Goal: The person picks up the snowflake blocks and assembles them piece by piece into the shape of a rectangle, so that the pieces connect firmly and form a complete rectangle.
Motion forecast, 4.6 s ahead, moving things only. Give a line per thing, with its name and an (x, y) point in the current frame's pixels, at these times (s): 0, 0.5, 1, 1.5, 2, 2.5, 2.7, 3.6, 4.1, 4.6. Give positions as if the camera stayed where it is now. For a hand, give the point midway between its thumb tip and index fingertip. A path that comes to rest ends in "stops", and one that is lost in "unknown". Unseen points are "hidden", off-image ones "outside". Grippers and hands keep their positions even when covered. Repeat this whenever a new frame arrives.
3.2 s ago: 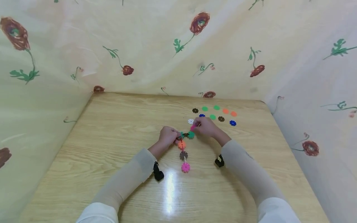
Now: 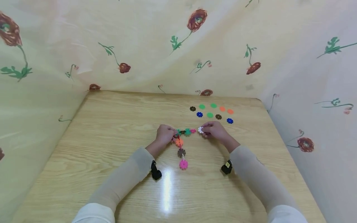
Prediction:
multicolored snowflake block assembly: (180, 143) (180, 143) (179, 142) (179, 143) (179, 143) (179, 144) (181, 147) (187, 158) stops
teal snowflake block: (187, 132) (188, 132) (187, 132) (187, 132) (187, 132) (187, 132) (186, 134) (177, 145) stops
pink snowflake block: (193, 131) (193, 132) (192, 132) (192, 132) (192, 132) (192, 132) (190, 131) (177, 140) stops
white snowflake block: (201, 130) (199, 132) (197, 132) (197, 132) (197, 131) (196, 131) (194, 130) (178, 135) stops
blue snowflake block: (200, 115) (200, 115) (200, 115) (200, 115) (200, 115) (200, 115) (200, 115) (199, 114) (192, 121) (189, 131)
left hand: (183, 132) (183, 133) (183, 133) (183, 132) (182, 133) (183, 133) (183, 135) (178, 140) (182, 137) (183, 134)
right hand: (207, 129) (205, 130) (203, 130) (203, 130) (202, 130) (202, 129) (201, 127) (205, 114) (197, 124) (194, 133)

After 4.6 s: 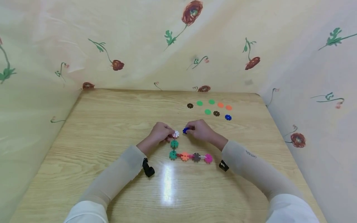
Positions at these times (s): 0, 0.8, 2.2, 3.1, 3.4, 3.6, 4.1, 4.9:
blue snowflake block: (186, 130) (182, 128) (181, 135) stops
light green snowflake block: (208, 112) (208, 112) (208, 112) (208, 112) (207, 113) (203, 116) (188, 134) (186, 136)
right hand: (191, 131) (188, 129) (187, 138) (213, 112) (214, 114) (209, 118) (194, 133) (192, 135)

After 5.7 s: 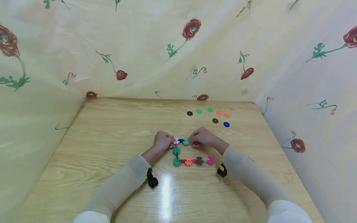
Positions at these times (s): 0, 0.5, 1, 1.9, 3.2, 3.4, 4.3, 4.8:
brown snowflake block: (215, 121) (214, 121) (199, 132) (193, 139) stops
blue snowflake block: (226, 124) (226, 124) (226, 124) (226, 124) (226, 123) (226, 124) (198, 140) (195, 140)
right hand: (196, 138) (220, 123) (204, 135) (197, 142) (232, 123) (231, 125) (203, 140) (200, 139)

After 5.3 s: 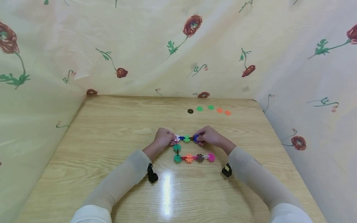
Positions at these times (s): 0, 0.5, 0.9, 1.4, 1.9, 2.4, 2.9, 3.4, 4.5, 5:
orange snowflake block: (228, 113) (228, 113) (226, 117) (206, 134) (203, 139) stops
orange snowflake block: (220, 110) (220, 110) (220, 110) (220, 110) (220, 110) (220, 110) (220, 110) (220, 110) (217, 123) (209, 139)
right hand: (202, 137) (234, 114) (232, 118) (212, 135) (208, 140) (208, 140) (209, 141) (207, 141) (222, 124) (214, 137)

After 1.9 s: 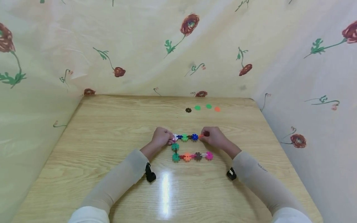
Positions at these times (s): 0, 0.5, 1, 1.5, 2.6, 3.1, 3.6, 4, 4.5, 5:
orange snowflake block: (218, 109) (218, 109) (218, 109) (218, 109) (215, 122) (207, 137) stops
right hand: (206, 139) (206, 139) (207, 139) (205, 140) (219, 123) (212, 135) stops

